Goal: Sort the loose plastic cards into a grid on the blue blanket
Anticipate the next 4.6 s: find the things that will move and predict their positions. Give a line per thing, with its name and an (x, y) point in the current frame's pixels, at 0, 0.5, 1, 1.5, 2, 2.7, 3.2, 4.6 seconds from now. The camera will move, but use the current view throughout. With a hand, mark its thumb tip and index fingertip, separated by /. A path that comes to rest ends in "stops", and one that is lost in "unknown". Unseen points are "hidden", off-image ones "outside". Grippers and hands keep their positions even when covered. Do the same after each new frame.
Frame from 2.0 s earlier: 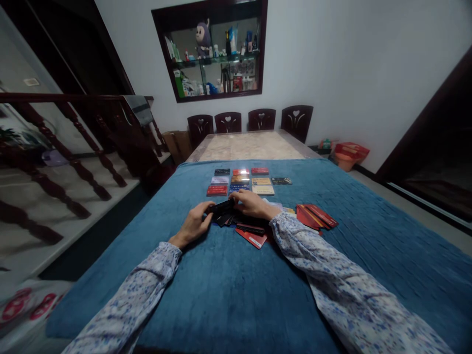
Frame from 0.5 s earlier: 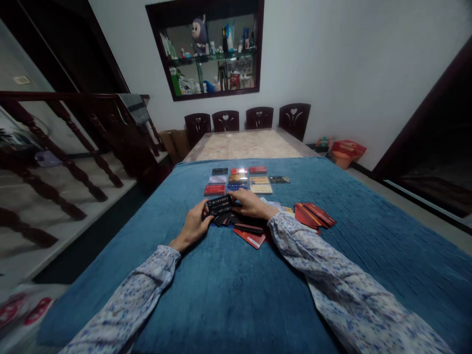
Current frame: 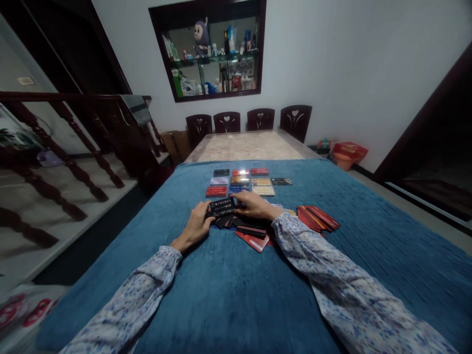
black card with white lettering: (222, 207) (221, 203) (221, 193) (220, 182) (221, 176) (220, 169) stops
left hand: (211, 217)/(214, 203) (210, 212)/(215, 201) (211, 201)/(216, 192) (210, 190)/(215, 184) (211, 184)/(215, 178) (213, 176)/(216, 171) (213, 176)/(217, 170) (215, 178)/(217, 174)
right hand: (235, 212)/(228, 200) (233, 209)/(231, 200) (232, 199)/(231, 191) (231, 189)/(232, 184) (230, 183)/(230, 179) (230, 176)/(230, 172) stops

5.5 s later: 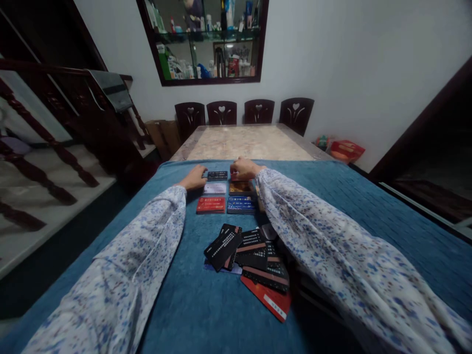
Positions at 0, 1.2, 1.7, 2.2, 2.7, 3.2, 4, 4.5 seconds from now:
left hand: (205, 180)/(208, 173) (222, 199)/(224, 200) (240, 213)/(243, 215) (266, 232)/(272, 233) (304, 239)/(311, 237) (318, 237)/(328, 231) (322, 245)/(332, 246) (330, 249)/(328, 252)
right hand: (233, 178)/(231, 175) (259, 193)/(257, 194) (272, 207)/(272, 208) (295, 221)/(294, 221) (337, 231)/(332, 230) (343, 244)/(344, 240) (349, 259)/(332, 242) (358, 262)/(342, 244)

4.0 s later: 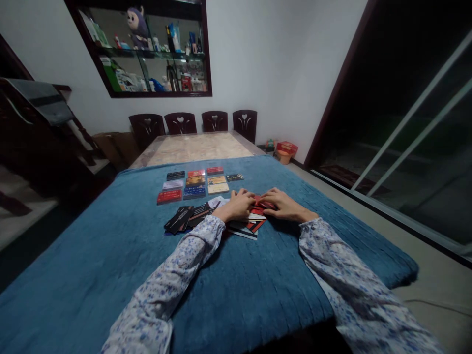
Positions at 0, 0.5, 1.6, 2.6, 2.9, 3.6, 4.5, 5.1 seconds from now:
red plastic card: (260, 202) (261, 203) (261, 198) (259, 196) (259, 196) (255, 196) (239, 187) (226, 178)
left hand: (249, 208)/(256, 209) (252, 209)/(252, 212) (246, 200)/(254, 193) (246, 202)/(252, 194) (246, 203)/(251, 196) (244, 204)/(245, 196) (226, 195)/(229, 190) (216, 186)/(217, 182)
right hand: (262, 212)/(256, 206) (270, 214)/(263, 206) (269, 197)/(265, 193) (268, 205)/(261, 192) (268, 204)/(261, 191) (262, 204)/(258, 195) (246, 195)/(243, 189) (234, 185)/(233, 182)

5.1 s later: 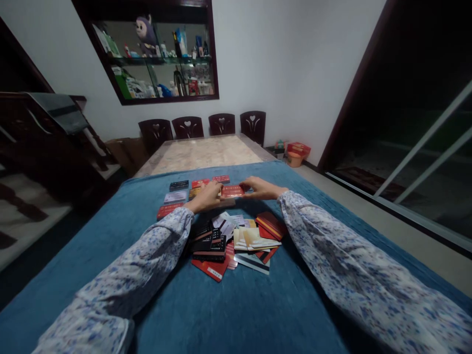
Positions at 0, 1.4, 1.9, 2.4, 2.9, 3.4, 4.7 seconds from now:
red plastic card: (232, 191) (221, 180) stops
left hand: (221, 198)/(222, 194) (213, 185)/(213, 183) (213, 184)/(214, 182) (213, 184)/(213, 183) (214, 184)/(214, 183) (214, 184)/(214, 184) (210, 182)/(211, 182)
right hand: (241, 198)/(240, 193) (229, 183)/(227, 179) (229, 182)/(226, 178) (229, 183)/(228, 180) (229, 182)/(228, 181) (229, 183)/(228, 181) (229, 178)/(233, 182)

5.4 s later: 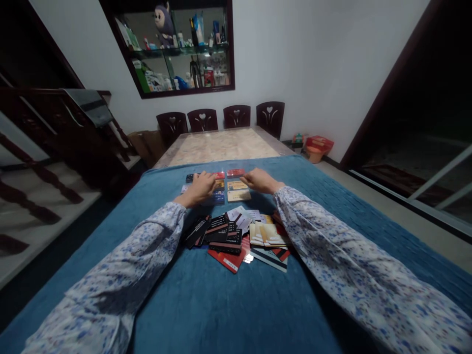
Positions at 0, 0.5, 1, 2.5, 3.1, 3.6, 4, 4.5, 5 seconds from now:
left hand: (216, 183)/(215, 187) (199, 200)/(200, 203) (187, 223)/(194, 221) (191, 247)/(189, 243) (190, 249)/(189, 251) (181, 243)/(185, 246) (176, 235)/(183, 228) (177, 236)/(183, 224) (179, 240)/(184, 221)
right hand: (240, 179)/(247, 185) (233, 188)/(228, 192) (214, 206)/(208, 209) (210, 232)/(202, 231) (211, 235)/(203, 234) (204, 226)/(202, 231) (201, 218)/(197, 219) (208, 229)/(197, 217) (207, 227)/(197, 215)

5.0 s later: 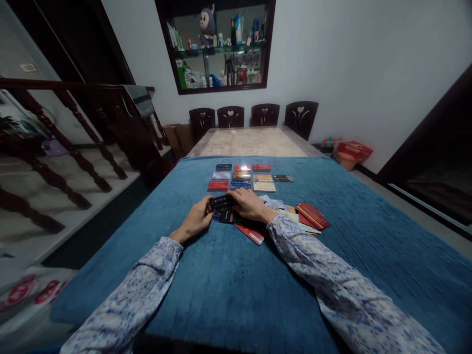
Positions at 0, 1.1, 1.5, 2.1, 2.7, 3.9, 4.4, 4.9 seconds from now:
black card with white lettering: (222, 204) (221, 203) (223, 203) (224, 202) (224, 195) (223, 172) (224, 167) (224, 166)
left hand: (210, 213)/(215, 199) (210, 214)/(215, 198) (211, 213)/(215, 198) (211, 212)/(217, 199) (212, 203)/(219, 192) (214, 178)/(218, 172) (215, 171)/(219, 167) (215, 171)/(220, 166)
right hand: (234, 207)/(225, 196) (234, 208)/(227, 196) (234, 209)/(228, 196) (235, 208)/(230, 196) (235, 201)/(232, 192) (232, 176)/(232, 173) (232, 171)/(232, 167) (231, 170)/(231, 167)

